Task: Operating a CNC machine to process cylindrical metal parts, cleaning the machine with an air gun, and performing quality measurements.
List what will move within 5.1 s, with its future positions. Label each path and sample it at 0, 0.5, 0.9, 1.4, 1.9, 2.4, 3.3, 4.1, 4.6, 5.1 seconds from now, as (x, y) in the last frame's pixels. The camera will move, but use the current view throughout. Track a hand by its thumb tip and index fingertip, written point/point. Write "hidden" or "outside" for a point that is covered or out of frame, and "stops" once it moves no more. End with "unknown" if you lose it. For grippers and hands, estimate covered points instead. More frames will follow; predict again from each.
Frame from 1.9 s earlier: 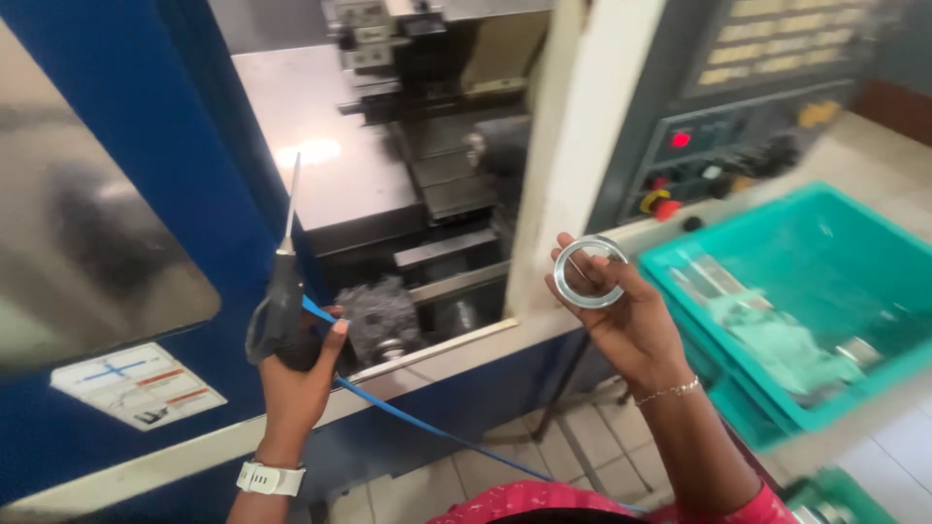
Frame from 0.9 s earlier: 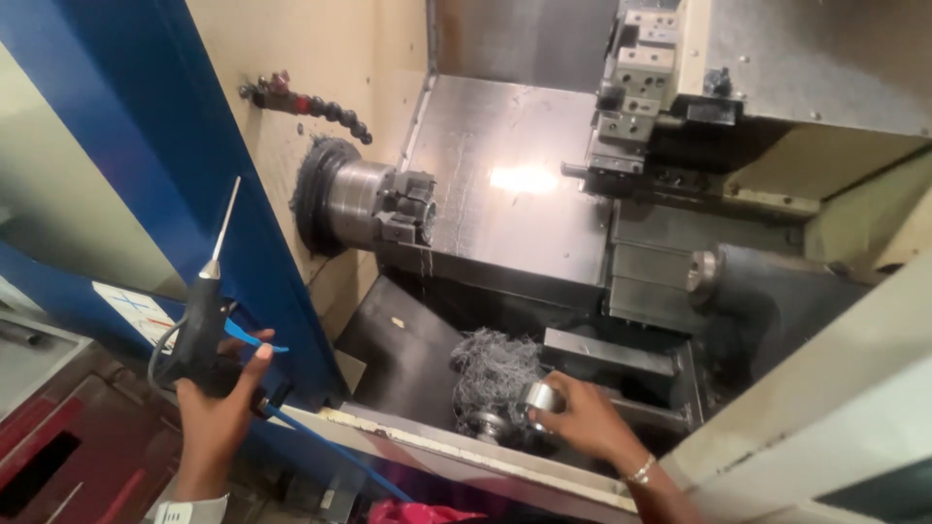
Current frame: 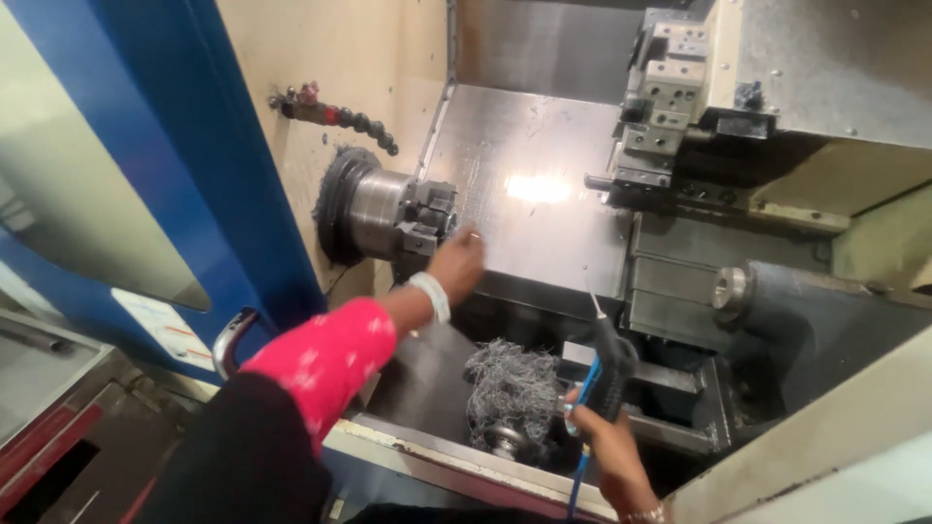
black air gun with blue hose: (610, 371) (639, 461) (587, 453) (558, 439) (529, 310) (528, 264) (521, 271) (517, 270) (449, 311) (420, 364)
shiny metal ring: hidden hidden hidden hidden (528, 364) (528, 325) (532, 324) (512, 329) (494, 310) (478, 293)
shiny metal ring: (450, 223) (453, 225) (494, 351) (477, 344) (412, 367) (362, 386) (373, 383) (423, 363) hidden hidden
left hand: (471, 269)/(462, 261) (458, 260)/(450, 252) (504, 345)/(495, 342) (484, 346)/(486, 336) (429, 365)/(433, 351) (376, 383)/(384, 369) (393, 377)/(403, 372) (445, 355)/(455, 351) (473, 329)/(472, 355) (420, 406)/(410, 402)
right hand: (577, 410)/(573, 398) (605, 519)/(612, 492) (574, 503)/(590, 501) (547, 485)/(565, 503) (510, 344)/(522, 359) (520, 306)/(527, 312) (513, 311)/(525, 313) (500, 308)/(511, 315) (459, 383)/(471, 338) (473, 283)/(479, 268)

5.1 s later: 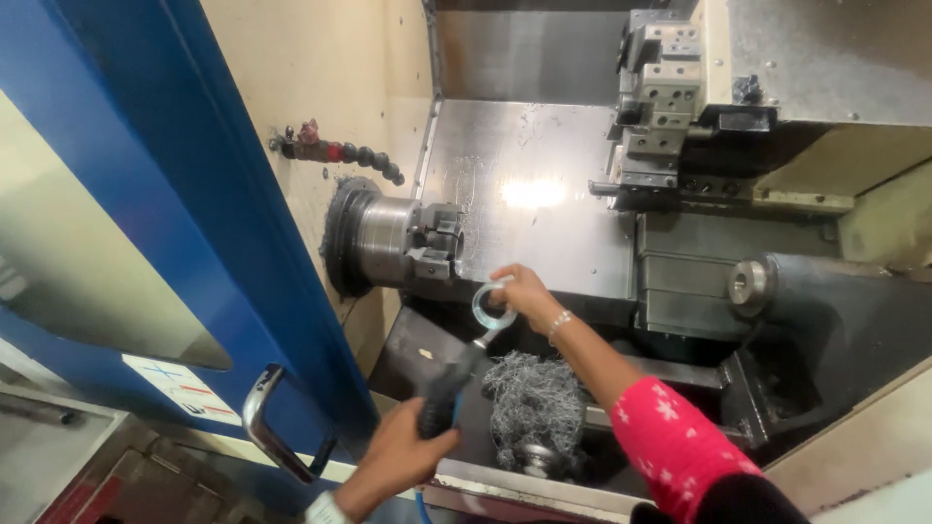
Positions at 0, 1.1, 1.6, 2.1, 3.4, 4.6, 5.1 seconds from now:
black air gun with blue hose: (449, 390) (235, 368) (222, 361) (229, 380) (474, 402) outside outside
shiny metal ring: (494, 306) (459, 247) (458, 243) (457, 248) hidden hidden hidden
shiny metal ring: hidden (320, 360) (311, 362) (319, 370) (538, 437) outside outside
blue sliding machine door with window: (146, 262) (146, 262) (146, 262) (146, 262) (389, 311) (578, 394) (578, 394)
left hand: (455, 434)/(443, 430) (299, 413)/(298, 346) (289, 406)/(290, 354) (298, 418)/(294, 359) (526, 476)/(536, 450) outside outside/(545, 513)
right hand: (488, 297)/(492, 280) (462, 244)/(466, 242) (458, 245)/(464, 234) (456, 246)/(464, 236) outside outside outside

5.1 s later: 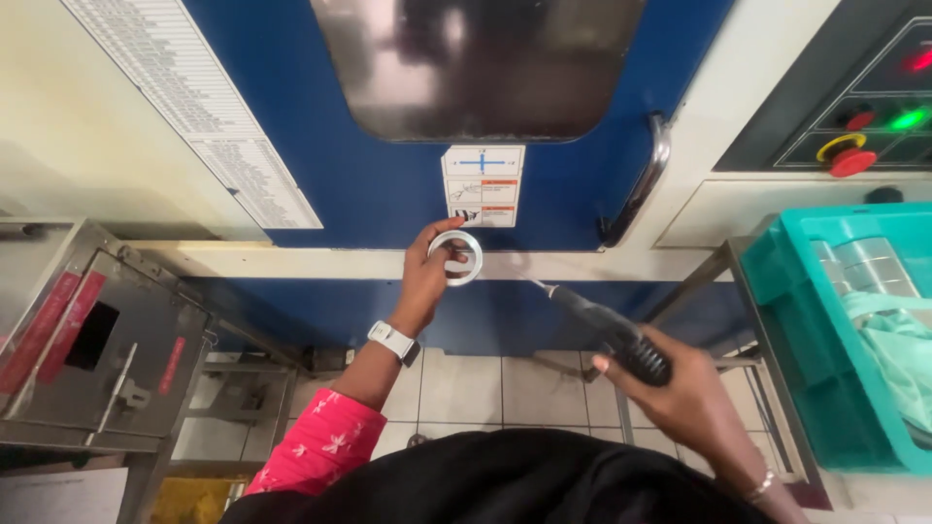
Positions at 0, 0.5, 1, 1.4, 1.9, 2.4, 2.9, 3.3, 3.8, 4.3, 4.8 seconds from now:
black air gun with blue hose: (612, 332) (599, 326) (593, 331) (588, 323) (585, 335) (584, 319) (595, 318) (656, 374) (888, 283) hidden hidden
shiny metal ring: (454, 258) (459, 257) (447, 252) (434, 262) (426, 260) (441, 266) (457, 288) (480, 305) (472, 395) (182, 499) outside
left hand: (448, 247)/(462, 223) (454, 247)/(466, 224) (450, 239)/(457, 223) (452, 250)/(448, 233) (440, 259)/(432, 231) (436, 260)/(447, 244) (453, 284)/(459, 268) (475, 313)/(493, 283) (472, 398)/(480, 365) (168, 516)/(157, 465) outside
right hand: (595, 363)/(615, 349) (588, 364)/(596, 341) (584, 370)/(586, 334) (576, 357)/(595, 342) (575, 366)/(587, 345) (577, 359)/(598, 355) (583, 356)/(603, 340) (644, 419)/(661, 410) (794, 290)/(870, 287) (525, 295)/(534, 250) outside

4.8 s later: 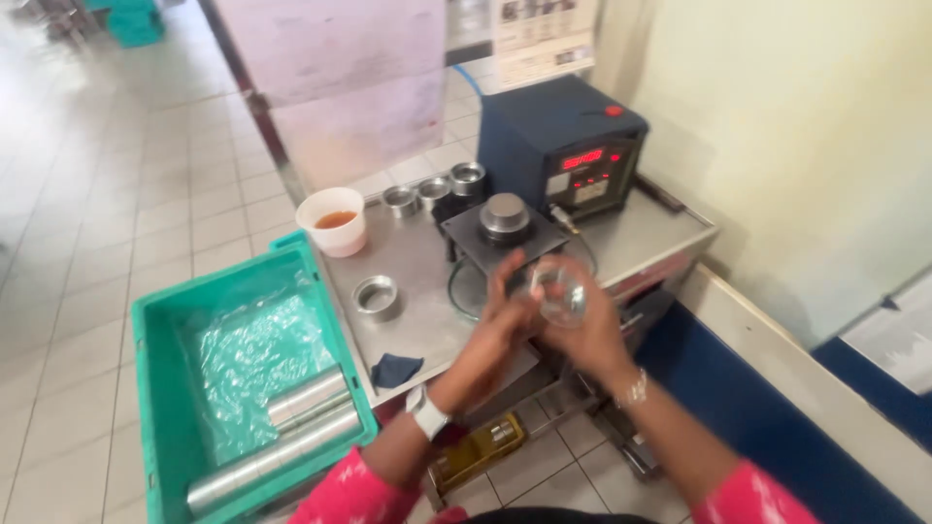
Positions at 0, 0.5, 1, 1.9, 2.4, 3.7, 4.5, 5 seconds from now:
shiny metal ring: (558, 291) (504, 195) (499, 202) (498, 205) (498, 204) (505, 205) (406, 252) (372, 263)
left hand: (530, 300)/(515, 257) (508, 221)/(480, 201) (516, 231)/(481, 207) (524, 226)/(478, 203) (523, 227)/(477, 206) (527, 218)/(477, 190) (431, 262)/(388, 239) (391, 278)/(362, 255)
right hand: (526, 311)/(547, 260) (477, 209)/(503, 177) (484, 220)/(486, 185) (526, 183)/(518, 191) (525, 181)/(521, 189) (536, 200)/(527, 205) (728, 350)/(724, 345) outside

